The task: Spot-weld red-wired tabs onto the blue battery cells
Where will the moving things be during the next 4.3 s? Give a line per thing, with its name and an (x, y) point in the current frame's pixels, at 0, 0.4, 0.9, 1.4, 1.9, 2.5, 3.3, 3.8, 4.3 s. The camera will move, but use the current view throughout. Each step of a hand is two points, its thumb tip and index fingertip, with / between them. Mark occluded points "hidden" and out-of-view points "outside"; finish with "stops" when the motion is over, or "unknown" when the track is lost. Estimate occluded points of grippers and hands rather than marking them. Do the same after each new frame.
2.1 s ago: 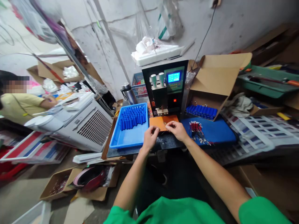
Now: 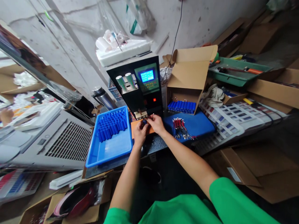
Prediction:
red-wired tab: (147, 119) (147, 119) (147, 119) (147, 119) (147, 119) (150, 121) (150, 128) (144, 125) (152, 122)
left hand: (148, 123)/(147, 120) (147, 123)/(147, 120) (148, 123)/(147, 120) (148, 123)/(147, 120) (148, 123)/(147, 121) (149, 123)/(147, 121) (148, 130)/(148, 131) (149, 129)/(148, 126) (149, 127)/(149, 122)
right hand: (146, 118)/(147, 119) (145, 117)/(146, 119) (145, 118)/(146, 120) (145, 118)/(146, 119) (146, 118)/(146, 119) (149, 121)/(152, 125) (148, 125)/(150, 125) (151, 122)/(152, 124) (152, 118)/(154, 121)

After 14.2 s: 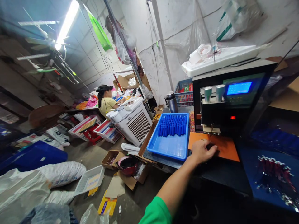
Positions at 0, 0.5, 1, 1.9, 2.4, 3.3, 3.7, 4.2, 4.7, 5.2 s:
blue battery cell: hidden hidden hidden hidden hidden hidden hidden hidden (168, 127) (177, 126)
red-wired tab: hidden hidden hidden (261, 146) (267, 136) (273, 139) (239, 142) (216, 143) (218, 143) (229, 139)
left hand: (217, 147)/(215, 146) (218, 148)/(214, 147) (217, 144)/(216, 145) (217, 135)/(215, 135) (217, 135)/(215, 134) (243, 143)/(239, 141) (234, 148)/(231, 148) (218, 146)/(214, 149) (170, 130)/(169, 124) (183, 127)/(178, 125)

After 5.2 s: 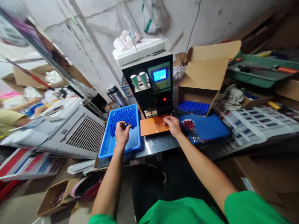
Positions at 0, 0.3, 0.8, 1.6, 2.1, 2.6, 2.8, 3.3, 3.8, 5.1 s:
blue battery cell: (126, 125) (148, 121) (152, 121) (153, 121) (152, 121) (153, 122) (153, 123) (152, 122) (155, 121) (156, 126)
red-wired tab: (165, 121) (165, 121) (162, 121) (155, 117) (156, 117) (156, 117) (156, 118) (156, 119) (159, 121) (159, 121)
left hand: (132, 125)/(127, 124) (153, 122)/(150, 119) (158, 121)/(157, 122) (157, 121)/(156, 118) (157, 122)/(157, 118) (157, 122)/(157, 119) (157, 122)/(157, 119) (157, 122)/(156, 119) (152, 128)/(152, 127) (159, 128)/(158, 120)
right hand: (164, 118)/(165, 120) (164, 117)/(165, 119) (162, 117)/(163, 119) (155, 116)/(156, 118) (155, 116)/(156, 118) (155, 116)/(156, 118) (155, 116)/(156, 118) (158, 119)/(159, 122) (158, 118)/(162, 123) (161, 118)/(163, 121)

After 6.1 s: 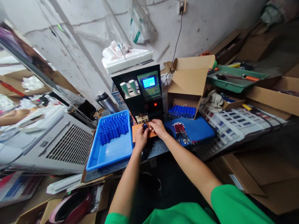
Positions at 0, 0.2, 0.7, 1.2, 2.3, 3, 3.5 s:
right hand: (147, 122)/(150, 125) (145, 122)/(148, 125) (145, 123)/(148, 125) (147, 124)/(148, 125) (146, 125)/(148, 126) (146, 131)/(148, 128) (147, 128)/(149, 128)

